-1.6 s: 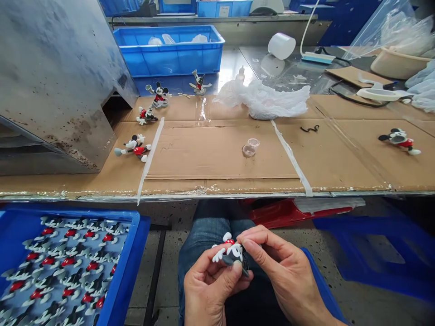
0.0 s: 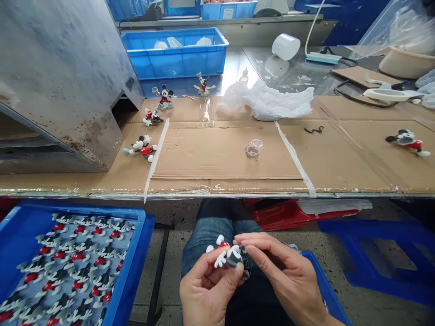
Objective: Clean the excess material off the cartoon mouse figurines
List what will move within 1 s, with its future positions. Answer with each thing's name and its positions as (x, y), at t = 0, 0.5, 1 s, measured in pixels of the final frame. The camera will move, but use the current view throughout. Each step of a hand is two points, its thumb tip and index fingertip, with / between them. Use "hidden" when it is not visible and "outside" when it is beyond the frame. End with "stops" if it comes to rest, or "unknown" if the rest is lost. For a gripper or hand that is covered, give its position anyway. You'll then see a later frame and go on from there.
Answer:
tiny cleaning swab: (243, 246) (243, 255) (249, 235)
left hand: (247, 260)/(231, 250) (253, 272)/(237, 259) (236, 249)/(227, 251)
right hand: (248, 246)/(242, 246) (248, 255)/(246, 261) (249, 232)/(234, 241)

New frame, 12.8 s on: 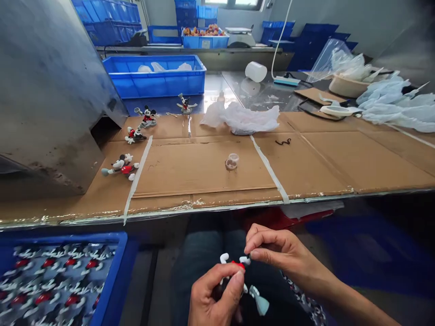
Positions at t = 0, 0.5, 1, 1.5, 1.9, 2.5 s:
cartoon mouse figurine with red shorts: hidden (235, 279) (234, 276) (232, 276) (229, 268) (226, 264)
tiny cleaning swab: (248, 255) (241, 272) (241, 263) (239, 268) (240, 256) (238, 255)
right hand: (249, 250)/(249, 258) (242, 267)/(240, 276) (240, 260)/(246, 272) (239, 263)/(244, 276) (241, 252)/(245, 265) (240, 253)/(241, 263)

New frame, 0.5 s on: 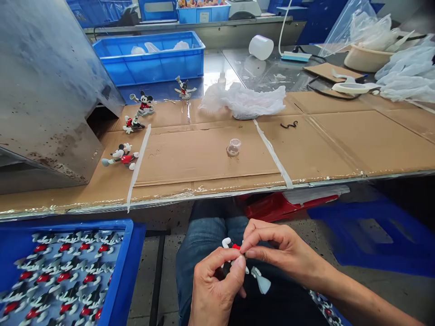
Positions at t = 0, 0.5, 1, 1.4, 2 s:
cartoon mouse figurine with red shorts: (237, 259) (236, 256) (234, 256) (231, 250) (228, 246)
tiny cleaning swab: (243, 253) (242, 245) (241, 249) (242, 238) (240, 237)
left hand: (245, 256)/(250, 261) (242, 255)/(247, 258) (242, 253)/(246, 259) (236, 246)/(238, 250) (240, 253)/(227, 239)
right hand: (244, 249)/(242, 257) (242, 242)/(248, 253) (241, 245)/(245, 256) (243, 235)/(246, 247) (242, 236)/(243, 245)

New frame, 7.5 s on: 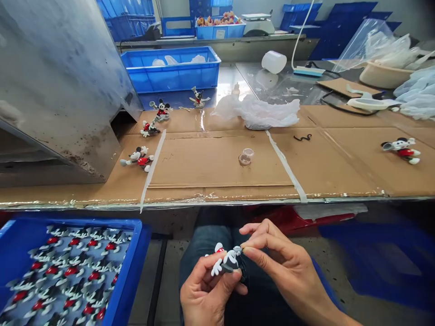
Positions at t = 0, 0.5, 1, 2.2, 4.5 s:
cartoon mouse figurine with red shorts: (227, 260) (229, 266) (228, 266) (228, 273) (209, 286)
tiny cleaning swab: (242, 249) (239, 254) (238, 253) (237, 263) hidden
left hand: (242, 267)/(228, 256) (242, 271)/(229, 261) (241, 272)/(229, 261) (247, 279)/(231, 266) (223, 295)/(212, 291)
right hand: (246, 246)/(246, 256) (242, 252)/(240, 262) (239, 251)/(238, 262) (239, 257)/(238, 271) (244, 277)/(233, 276)

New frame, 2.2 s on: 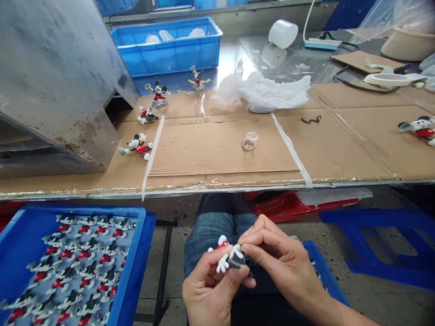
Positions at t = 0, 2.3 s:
cartoon mouse figurine with red shorts: (231, 255) (213, 267)
left hand: (251, 261)/(234, 249) (226, 275)/(216, 272)
right hand: (243, 240)/(241, 253) (248, 259)/(237, 258)

